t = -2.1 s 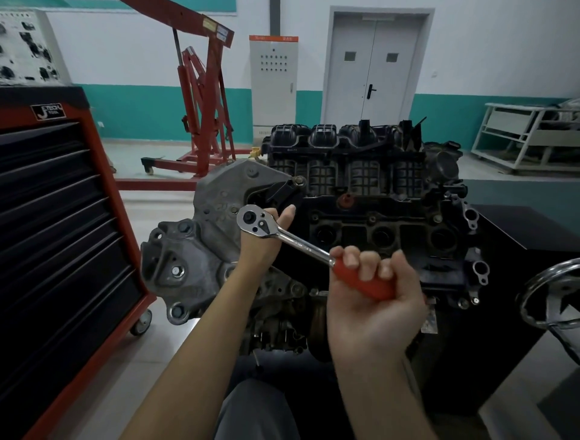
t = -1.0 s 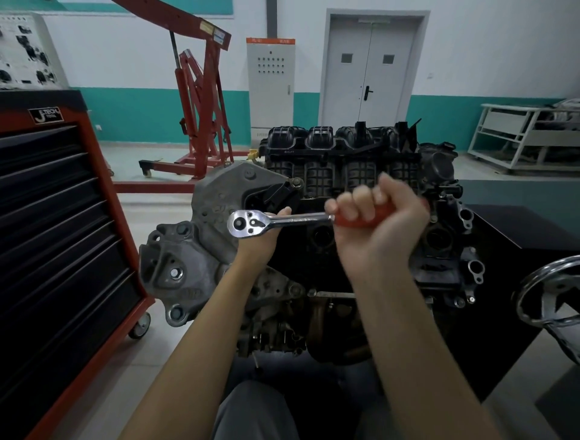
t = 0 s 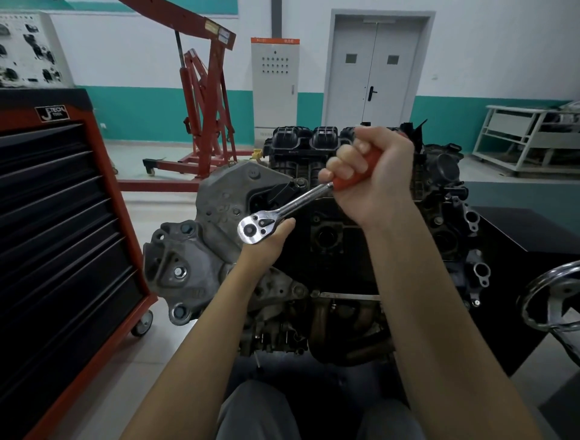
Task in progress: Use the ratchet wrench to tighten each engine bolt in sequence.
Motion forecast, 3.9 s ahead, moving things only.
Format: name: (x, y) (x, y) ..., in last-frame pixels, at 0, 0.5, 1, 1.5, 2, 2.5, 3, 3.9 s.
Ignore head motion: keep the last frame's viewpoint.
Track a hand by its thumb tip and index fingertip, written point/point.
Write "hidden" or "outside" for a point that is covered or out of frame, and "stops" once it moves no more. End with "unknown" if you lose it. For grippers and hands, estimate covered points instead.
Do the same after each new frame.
ratchet wrench with red handle: (320, 191) (315, 258) (320, 203) (323, 220) (319, 253) (320, 192) (319, 247) (322, 228)
left hand: (292, 217)/(284, 235) (288, 205)/(269, 233) (286, 215)/(279, 230) (287, 217)/(284, 232) (292, 207)/(273, 228) (290, 217)/(278, 234) (287, 208)/(274, 232) (292, 207)/(279, 236)
right hand: (351, 134)/(368, 152) (375, 247)/(370, 279) (358, 153)/(372, 173) (372, 181)/(384, 204) (382, 242)/(378, 270) (350, 135)/(367, 153) (378, 229)/(378, 260) (374, 197)/(383, 224)

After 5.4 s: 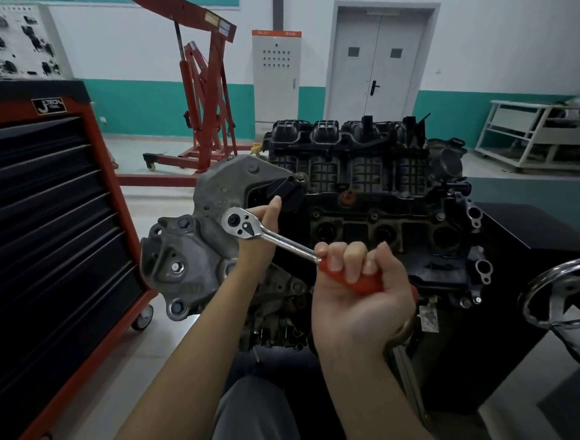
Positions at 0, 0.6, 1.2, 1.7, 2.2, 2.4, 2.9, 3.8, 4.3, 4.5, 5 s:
ratchet wrench with red handle: (313, 256) (321, 220) (318, 191) (321, 239) (324, 219) (316, 252) (324, 199) (320, 206) (327, 199) (319, 187) (321, 229)
left hand: (282, 195)/(270, 230) (294, 195)/(271, 227) (294, 211)/(283, 224) (291, 196)/(270, 229) (290, 192)/(277, 221) (293, 210)/(272, 229) (300, 210)/(285, 229) (291, 211)/(276, 228) (290, 211)/(283, 224) (295, 213)/(287, 233) (283, 208)/(277, 227)
right hand: (372, 241)/(370, 273) (371, 185)/(381, 210) (349, 134)/(366, 152) (378, 218)/(382, 247) (374, 188)/(380, 211) (373, 239)/(369, 268) (361, 147)/(377, 167) (365, 154)/(376, 181) (367, 143)/(381, 167) (348, 125)/(365, 145) (376, 197)/(379, 227)

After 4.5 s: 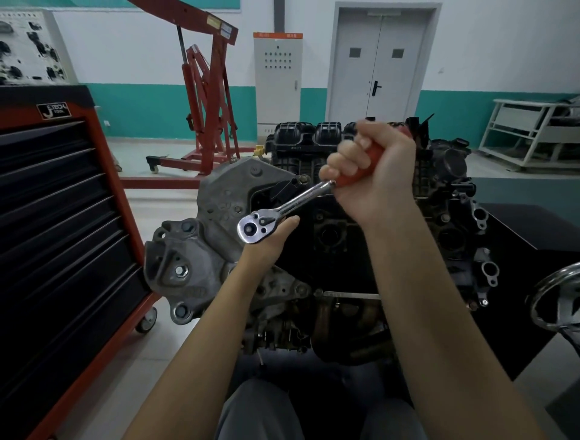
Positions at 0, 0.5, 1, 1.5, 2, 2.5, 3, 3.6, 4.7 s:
ratchet wrench with red handle: (322, 189) (325, 231) (328, 193) (423, 189) (425, 221) (406, 184) (405, 199) (405, 240) (407, 179)
left hand: (298, 215)/(290, 235) (286, 210)/(280, 229) (292, 210)/(281, 226) (361, 209)/(365, 225) (381, 244)/(360, 234) (369, 225)/(347, 246) (343, 209)/(343, 220) (345, 216)/(339, 227) (353, 226)/(348, 238)
right hand: (351, 127)/(368, 147) (380, 199)/(384, 230) (373, 127)/(389, 153) (513, 112)/(536, 150) (506, 181)/(519, 211) (450, 109)/(475, 133) (476, 146)/(495, 174) (495, 216)/(500, 248) (446, 117)/(476, 132)

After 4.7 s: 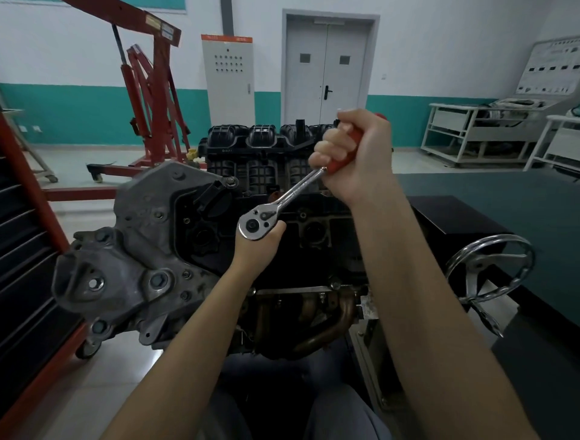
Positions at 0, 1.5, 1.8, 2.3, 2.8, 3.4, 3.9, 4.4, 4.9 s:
ratchet wrench with red handle: (313, 177) (310, 177) (315, 235) (312, 187) (317, 203) (318, 230) (310, 223) (313, 181) (314, 219)
left hand: (279, 224)/(269, 235) (275, 222)/(260, 230) (269, 220)/(256, 228) (275, 220)/(262, 231) (273, 218)/(266, 229) (270, 209)/(262, 231) (270, 214)/(258, 226) (269, 214)/(266, 224) (261, 211)/(255, 222)
right hand: (334, 119)/(353, 131) (334, 115)/(352, 131) (369, 210)/(373, 238) (340, 132)/(360, 148) (356, 158)/(374, 178) (369, 197)/(378, 223) (361, 191)/(367, 215) (342, 128)/(360, 145) (365, 183)/(374, 207)

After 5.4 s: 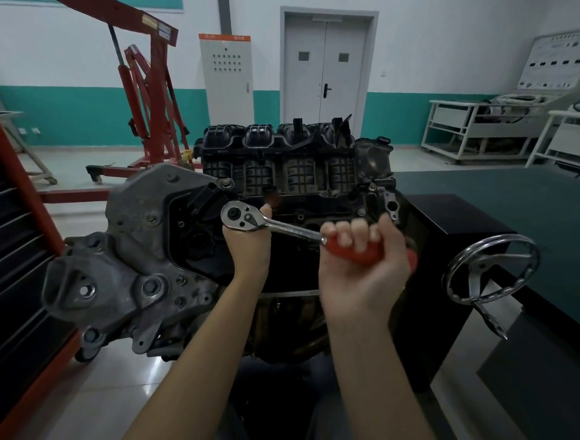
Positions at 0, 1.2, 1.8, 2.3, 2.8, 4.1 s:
ratchet wrench with red handle: (314, 237) (310, 188) (313, 220) (309, 243) (312, 190) (314, 212)
left hand: (264, 206)/(254, 224) (267, 215)/(264, 232) (258, 216)/(257, 227) (263, 207)/(253, 226) (272, 212)/(269, 220) (262, 212)/(262, 222)
right hand: (372, 211)/(373, 239) (337, 129)/(357, 147) (361, 182)/(373, 205) (366, 223)/(367, 252) (339, 132)/(359, 150) (358, 167)/(375, 190)

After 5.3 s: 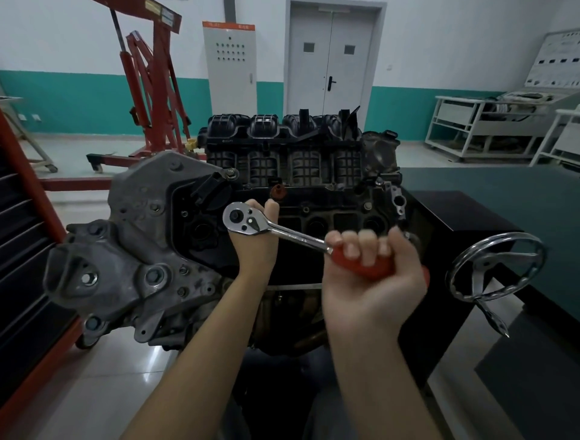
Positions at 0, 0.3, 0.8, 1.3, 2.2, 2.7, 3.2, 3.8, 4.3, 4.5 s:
ratchet wrench with red handle: (320, 245) (329, 214) (317, 251) (327, 201) (326, 231) (323, 187) (323, 227) (321, 247) (320, 194) (322, 235)
left hand: (274, 202)/(259, 225) (276, 208)/(264, 230) (276, 195)/(259, 225) (283, 202)/(267, 226) (277, 204)/(262, 223) (281, 207)/(278, 226) (272, 207)/(260, 223) (276, 199)/(263, 226) (281, 205)/(273, 226) (271, 193)/(259, 220)
right hand: (383, 225)/(385, 254) (384, 170)/(398, 194) (380, 235)/(383, 267) (369, 150)/(387, 171) (380, 202)/(390, 230) (355, 131)/(381, 150) (376, 195)/(392, 224) (382, 227)/(387, 260) (350, 137)/(372, 156) (381, 209)/(388, 238)

